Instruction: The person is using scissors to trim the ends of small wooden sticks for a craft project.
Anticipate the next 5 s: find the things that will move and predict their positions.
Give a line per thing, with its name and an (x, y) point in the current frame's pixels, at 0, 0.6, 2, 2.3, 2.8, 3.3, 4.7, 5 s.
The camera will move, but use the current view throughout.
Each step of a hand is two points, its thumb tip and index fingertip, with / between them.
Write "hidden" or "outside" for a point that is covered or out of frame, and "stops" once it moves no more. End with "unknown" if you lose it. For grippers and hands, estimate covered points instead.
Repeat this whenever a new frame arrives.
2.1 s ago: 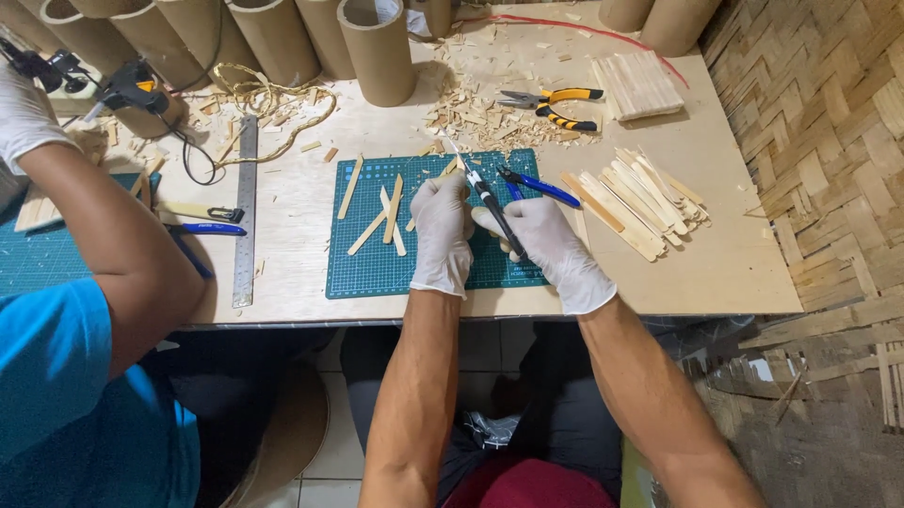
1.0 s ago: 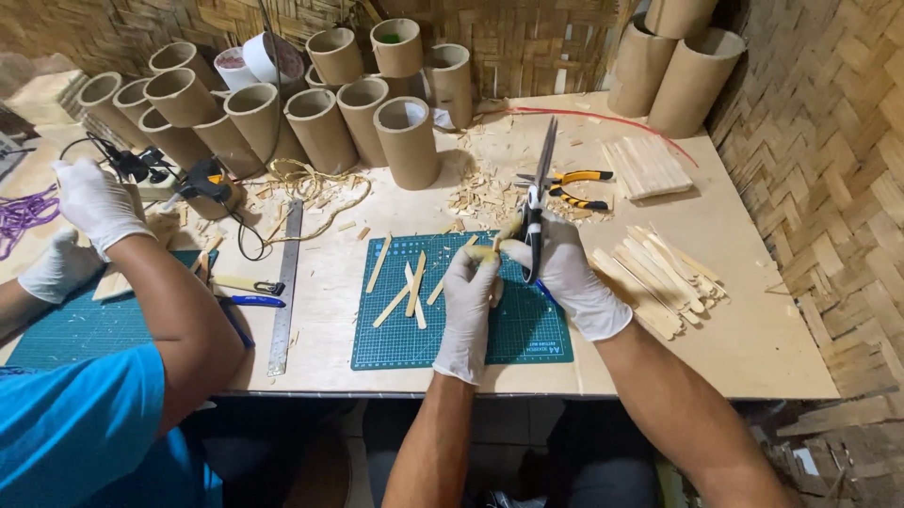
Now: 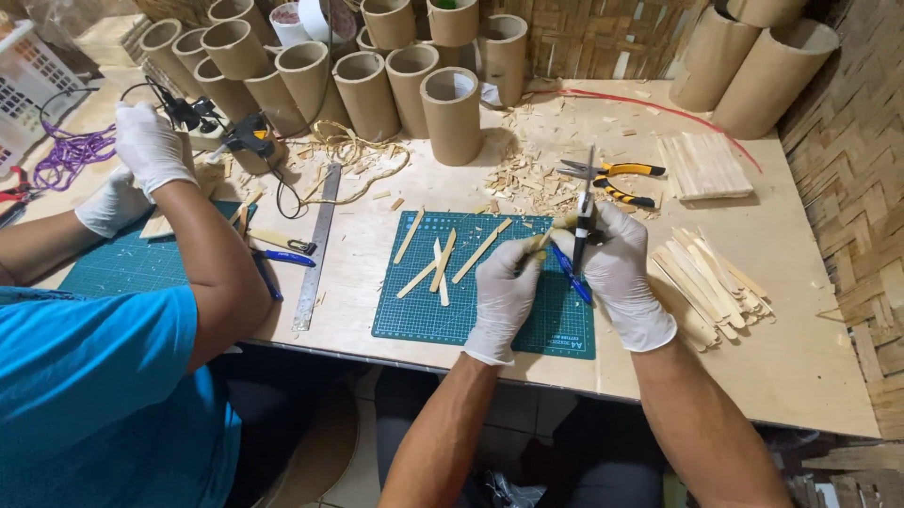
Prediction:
black and white scissors: (583, 214) (568, 219) (600, 176) (589, 181) (569, 199) (554, 207) (559, 215) (565, 211)
flat wooden craft stick: (541, 243) (533, 254) (460, 243) (451, 255) (451, 283) stops
flat wooden craft stick: (410, 234) (410, 234) (410, 234) (410, 234) (421, 225) (419, 216) (515, 176) (540, 169)
left hand: (542, 255)/(541, 247) (542, 257)/(535, 250) (509, 248)/(505, 241) (461, 243)/(456, 239) (414, 234)/(407, 235) (408, 227)/(405, 230) (506, 198)/(510, 177) (542, 173)/(545, 171)
right hand: (546, 235)/(570, 218) (536, 249)/(555, 228) (561, 232)/(576, 224) (570, 230)/(581, 224) (562, 229)/(569, 222) (551, 233)/(558, 226) (531, 248)/(546, 248) (539, 240)/(549, 246)

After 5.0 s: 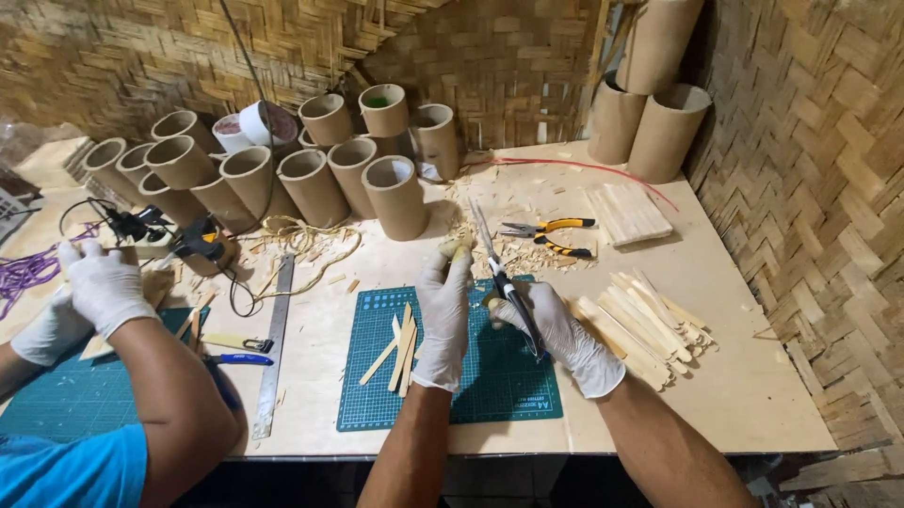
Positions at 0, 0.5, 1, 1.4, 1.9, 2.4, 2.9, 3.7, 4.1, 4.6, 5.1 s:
black and white scissors: (500, 275) (498, 275) (494, 279) (495, 282) (494, 279) (497, 283) (498, 279) (523, 261) (523, 252) (614, 233) (627, 296)
flat wooden craft stick: (465, 247) (467, 280) (468, 257) (469, 256) (470, 259) (470, 274) (473, 271) (462, 271) (413, 312) (406, 316) (421, 314)
left hand: (469, 247)/(473, 245) (473, 260)/(458, 239) (478, 263)/(462, 239) (480, 262)/(464, 239) (479, 262)/(464, 242) (478, 261)/(466, 242) (480, 262)/(469, 242) (483, 266)/(469, 252) (416, 315)/(413, 308) (432, 336)/(424, 330) (430, 327)/(423, 332)
right hand: (482, 306)/(493, 310) (487, 305)/(497, 312) (486, 306)/(497, 318) (486, 308)/(500, 319) (485, 308)/(508, 322) (485, 308)/(512, 324) (490, 306)/(510, 323) (505, 287)/(518, 294) (508, 280)/(522, 291) (595, 271)/(606, 264) (652, 326)/(647, 318)

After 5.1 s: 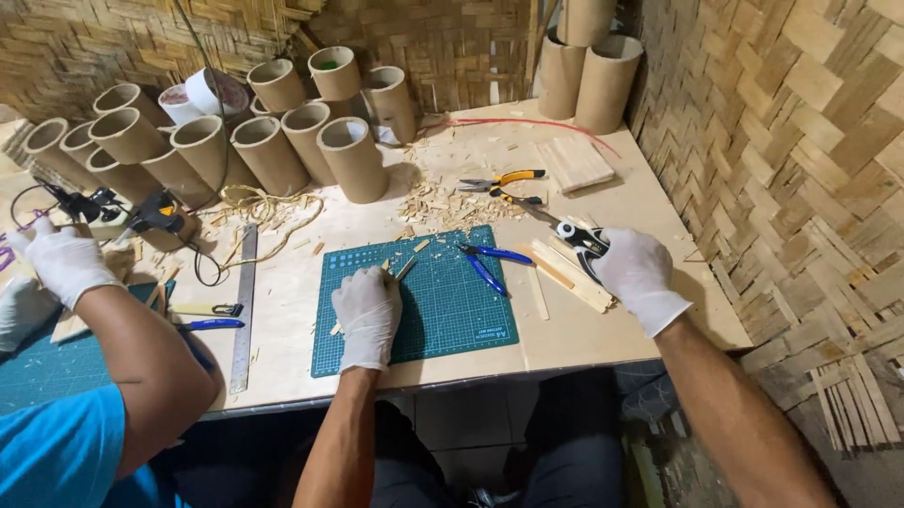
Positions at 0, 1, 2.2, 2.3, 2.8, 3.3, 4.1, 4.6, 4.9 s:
black and white scissors: (573, 234) (610, 217) (459, 222) (456, 228) (452, 242) (472, 224) (468, 223) (460, 238) (444, 253)
flat wooden craft stick: (386, 267) (405, 262) (410, 256) (408, 256) (405, 260) (433, 268) (436, 270) (429, 261) (426, 266)
flat wooden craft stick: hidden hidden (416, 244) (417, 247) (410, 262) (434, 264) (437, 266) (429, 258) (427, 264)
left hand: (396, 280)/(390, 284) (407, 276)/(406, 263) (421, 265)/(413, 256) (418, 263)/(412, 255) (420, 266)/(414, 256) (440, 279)/(440, 275) (438, 281)/(440, 272) (433, 276)/(435, 272) (435, 273)/(435, 270)
right hand: (595, 259)/(592, 253) (595, 249)/(605, 250) (431, 262)/(441, 241) (428, 267)/(436, 246) (434, 275)/(441, 254) (443, 260)/(450, 240) (440, 255)/(445, 242) (429, 263)/(439, 246) (420, 263)/(431, 251)

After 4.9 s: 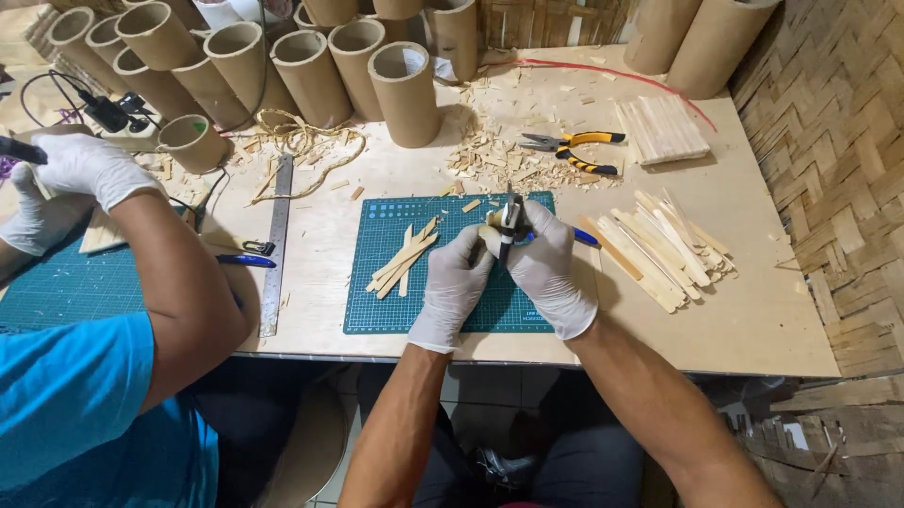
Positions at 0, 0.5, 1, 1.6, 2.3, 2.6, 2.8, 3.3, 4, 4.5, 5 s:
black and white scissors: (508, 223) (512, 220) (529, 206) (526, 202) (531, 203) (530, 209) (531, 207) (527, 217) (545, 204) (540, 206) (538, 208)
left hand: (493, 244)/(494, 241) (492, 244)/(496, 246) (494, 248)/(500, 247) (494, 250)/(498, 239) (508, 259)/(504, 251) (504, 257)/(503, 256) (502, 257)/(500, 251) (499, 240)/(493, 228) (505, 245)/(504, 236) (505, 244)/(503, 231) (502, 239)/(513, 241)
right hand: (478, 230)/(494, 219) (474, 230)/(491, 219) (489, 230)/(497, 214) (487, 228)/(500, 208) (494, 225)/(508, 210) (490, 229)/(503, 213) (490, 231)/(504, 215) (490, 237)/(500, 220) (503, 232)/(513, 215) stops

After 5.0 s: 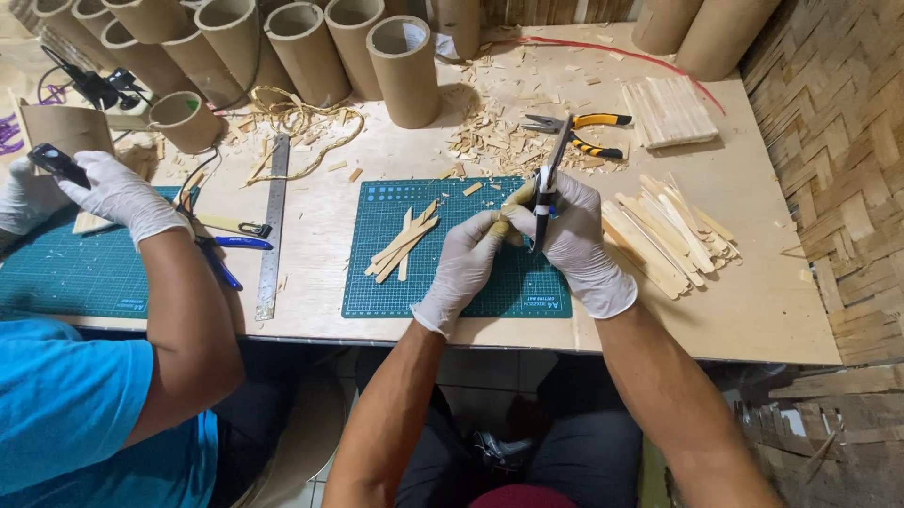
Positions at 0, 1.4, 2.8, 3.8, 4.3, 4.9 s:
black and white scissors: (545, 189) (552, 168) (578, 274) (536, 291) (528, 288) (520, 278)
flat wooden craft stick: (501, 222) (452, 200) (512, 263) (508, 254) (502, 252) (497, 244)
flat wooden craft stick: (503, 220) (452, 196) (514, 258) (508, 251) (501, 249) (497, 241)
left hand: (507, 221)/(518, 223) (456, 199)/(466, 198) (514, 265)/(514, 268) (507, 266)/(505, 275) (500, 264)/(499, 273) (495, 252)/(493, 263)
right hand: (505, 212)/(516, 198) (524, 204)/(550, 203) (581, 319)/(576, 304) (519, 331)/(525, 295) (511, 324)/(517, 299) (509, 314)/(509, 296)

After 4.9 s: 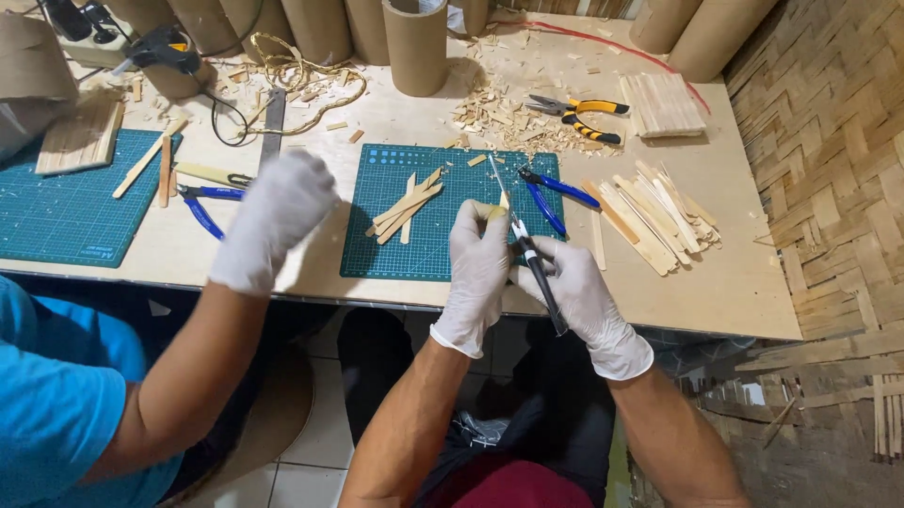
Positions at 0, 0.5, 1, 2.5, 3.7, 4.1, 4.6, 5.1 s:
black and white scissors: (524, 240) (518, 224) (516, 221) (666, 174) (517, 162) (501, 166) (498, 168) (528, 153)
flat wooden craft stick: (504, 206) (498, 198) (487, 193) (430, 150) (485, 178) (487, 175) stops
flat wooden craft stick: (504, 203) (498, 195) (487, 190) (431, 148) hidden hidden hidden hidden
left hand: (501, 213)/(498, 224) (497, 208)/(496, 214) (487, 205)/(486, 208) (439, 157)/(435, 140) (490, 174)/(483, 157) (495, 178)/(491, 164) (492, 175)/(497, 171) (493, 182)/(494, 181)
right hand: (513, 273)/(512, 258) (509, 254)/(510, 248) (503, 245)/(506, 237) (665, 198)/(682, 183) (496, 188)/(517, 160) (494, 199)/(498, 160) (491, 197)/(487, 158) (503, 173)/(523, 146)

